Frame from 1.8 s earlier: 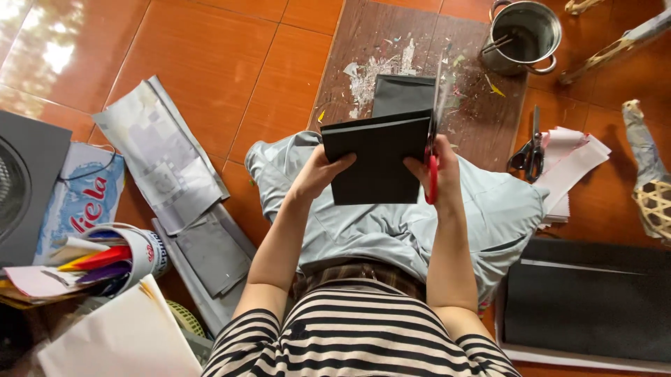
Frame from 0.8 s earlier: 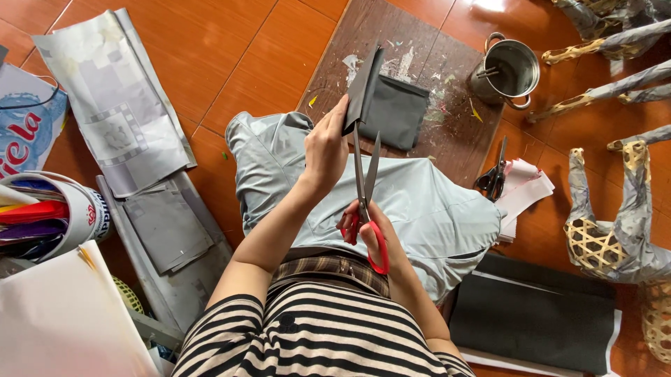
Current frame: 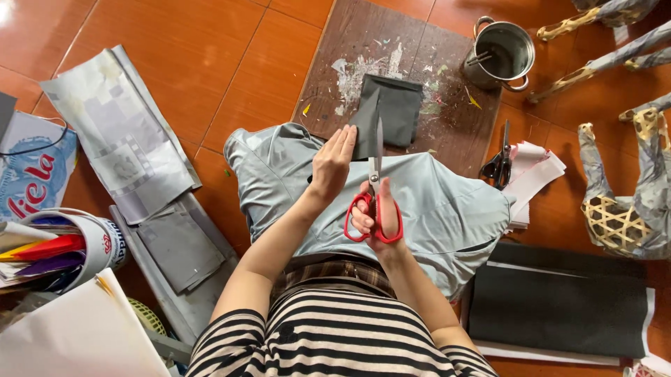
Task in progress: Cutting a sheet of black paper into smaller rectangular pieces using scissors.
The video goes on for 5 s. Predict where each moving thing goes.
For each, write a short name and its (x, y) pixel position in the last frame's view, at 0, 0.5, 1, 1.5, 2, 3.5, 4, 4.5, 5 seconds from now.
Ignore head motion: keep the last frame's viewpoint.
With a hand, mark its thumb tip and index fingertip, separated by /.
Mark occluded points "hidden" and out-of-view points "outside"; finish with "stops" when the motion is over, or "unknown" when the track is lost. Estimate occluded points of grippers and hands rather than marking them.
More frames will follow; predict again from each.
red-handled scissors: (374, 183) (376, 178) (387, 172) (389, 168) (398, 168) (401, 172) (340, 200) (353, 188) (359, 187)
folded black paper: (364, 128) (370, 128) (368, 142) (374, 147) (347, 129) (281, 97) (252, 98) (277, 112) (299, 121)
left hand: (347, 149)/(351, 127) (356, 158)/(360, 135) (355, 164)/(365, 143) (354, 174)/(366, 154) (332, 151)/(334, 145) (271, 128)/(272, 122) (248, 125)/(251, 116) (263, 136)/(257, 136) (276, 144)/(273, 139)
right hand: (393, 181)/(364, 191) (397, 171)/(366, 179) (407, 158)/(372, 175) (413, 154)/(383, 170) (410, 160)/(390, 158) (385, 187)/(382, 170) (347, 221)/(326, 203) (380, 193)/(343, 205) (386, 187)/(347, 195)

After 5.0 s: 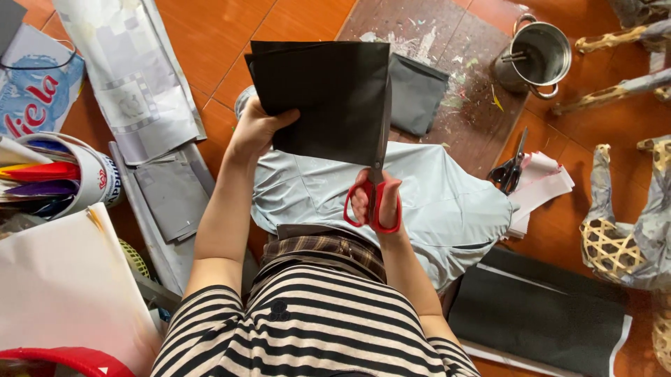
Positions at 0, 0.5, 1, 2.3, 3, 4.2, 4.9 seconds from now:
red-handled scissors: (376, 176) (399, 166) (432, 177) (429, 157) (404, 165) (400, 178) (404, 180)
folded black paper: (325, 96) (361, 133) (355, 67) stops
folded black paper: (417, 94) (417, 94) (417, 94) (423, 111) (355, 32) (347, 40) (353, 54)
left hand: (297, 116)/(294, 111) (323, 145)/(325, 137) (332, 85)/(330, 82) (409, 100)/(415, 93) (315, 54)/(320, 46) (304, 57)/(308, 45) (314, 67)/(324, 70)
right hand: (404, 181)/(361, 182) (422, 154)/(384, 144) (445, 171)/(425, 172) (432, 155)/(416, 157) (423, 189)/(382, 168) (420, 198)/(378, 180) (423, 196)/(381, 178)

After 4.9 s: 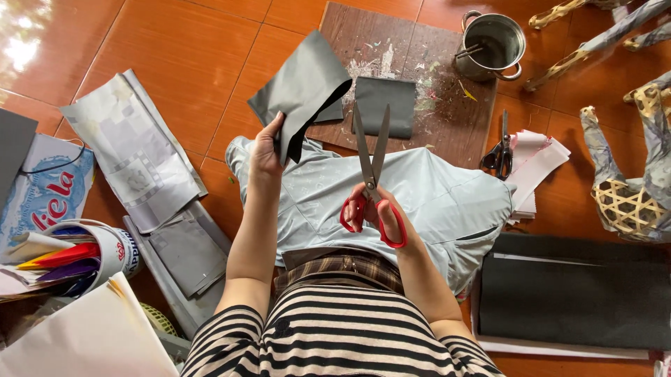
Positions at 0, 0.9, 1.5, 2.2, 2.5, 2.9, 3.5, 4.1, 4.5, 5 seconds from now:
red-handled scissors: (371, 193) (376, 188) (380, 187) (399, 197) (398, 193) (405, 192) (392, 184) (362, 220) (348, 224) (349, 221)
folded black paper: (301, 92) (292, 91) (315, 106) (341, 148) (343, 157) (337, 177) (334, 166) (285, 150) (276, 172) (285, 182)
left hand: (277, 112)/(288, 113) (265, 111)/(265, 103) (286, 119)/(282, 111) (311, 142)/(311, 140) (314, 149)/(309, 150) (320, 167)/(327, 156) (315, 163)/(317, 157) (265, 144)/(266, 133) (266, 158)/(271, 151) (281, 166)/(287, 159)
right hand: (390, 203)/(352, 196) (405, 183)/(359, 195) (410, 187)/(364, 195) (417, 182)/(369, 193) (416, 177)/(371, 182) (381, 182)/(397, 162) (370, 190)/(383, 177) (361, 246)/(348, 224) (367, 241)/(334, 231) (353, 226)/(333, 228)

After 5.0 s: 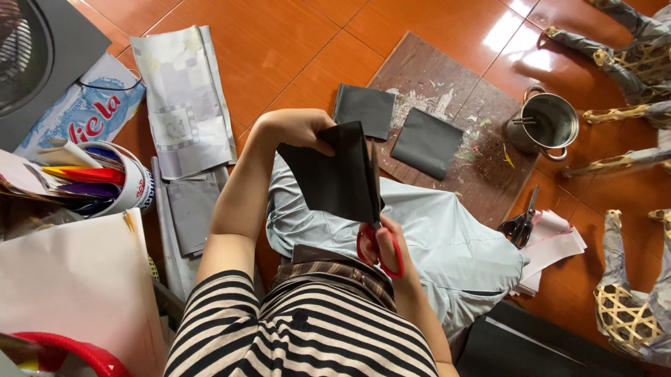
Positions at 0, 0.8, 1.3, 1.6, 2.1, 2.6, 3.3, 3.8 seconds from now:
red-handled scissors: (379, 228) (411, 202) (446, 211) (443, 204) (443, 198) (437, 194) (434, 193) (454, 191)
folded black paper: (335, 173) (364, 176) (377, 103) (374, 113) (371, 109) (380, 102) stops
folded black paper: (427, 143) (427, 143) (427, 143) (427, 143) (427, 143) (427, 143) (429, 151) (441, 131)
left hand: (329, 156)/(336, 151) (359, 174)/(369, 171) (358, 118)/(354, 117) (355, 128)/(352, 129) (349, 129)/(350, 134) (428, 138)/(431, 119) (421, 136)/(424, 132) (409, 139)/(418, 130)
right hand: (385, 234)/(358, 230) (424, 200)/(394, 204) (461, 207)/(434, 211) (455, 199)/(431, 205) (454, 194)/(431, 197) (447, 190)/(427, 191) (440, 188)/(423, 192) (444, 189)/(439, 188)

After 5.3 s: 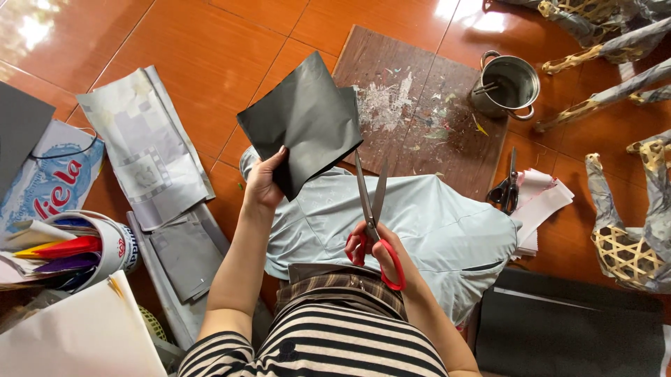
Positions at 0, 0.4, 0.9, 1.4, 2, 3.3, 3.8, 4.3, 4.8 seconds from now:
red-handled scissors: (372, 230) (374, 229) (377, 228) (389, 221) (398, 213) (398, 224) (370, 247) (355, 254) (352, 250)
folded black paper: (300, 124) (298, 123) (314, 144) (339, 164) (348, 189) (292, 183) (276, 184) (267, 206) (277, 213)
left hand: (283, 148)/(286, 142) (278, 149)/(277, 141) (287, 159)/(288, 151) (306, 173)/(305, 169) (317, 189)/(320, 186) (274, 166)/(274, 156) (254, 167)/(251, 158) (264, 185)/(267, 176) (278, 190)/(279, 181)
right hand: (380, 246)/(354, 235) (398, 233)/(356, 232) (401, 226)/(361, 229) (413, 218)/(368, 227) (423, 206)/(382, 218) (378, 244)/(372, 224) (357, 271)/(348, 253) (358, 268)/(333, 255) (347, 263)/(330, 257)

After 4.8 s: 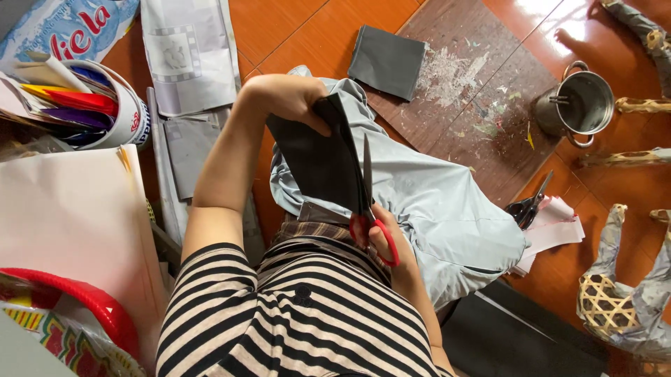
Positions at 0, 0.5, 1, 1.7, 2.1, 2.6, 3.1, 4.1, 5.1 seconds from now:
red-handled scissors: (371, 218) (384, 214) (405, 166) (516, 177) (521, 167) stops
folded black paper: (323, 157) (336, 176) (338, 178) (369, 67) (389, 56) (380, 82) (377, 71) (513, 293) (482, 281)
paper-covered bamboo animal frame: (624, 302) (624, 302) (624, 302) (624, 302) (624, 302) (624, 302) (624, 302) (624, 302) (623, 339)
left hand: (323, 131)/(326, 121) (348, 155)/(353, 150) (363, 148)/(365, 144) (361, 42)/(364, 45) (377, 34)/(385, 39) (366, 58)/(354, 54) (382, 58)/(378, 57) (376, 228)/(390, 227) (394, 128)/(396, 131)
right hand: (374, 233)/(351, 218) (385, 210)/(360, 192) (412, 172)/(391, 171) (507, 181)/(518, 177) (404, 82)/(402, 81) (408, 82)/(424, 75) (408, 85)/(425, 78) (520, 305)/(519, 306) (626, 350)/(617, 345)

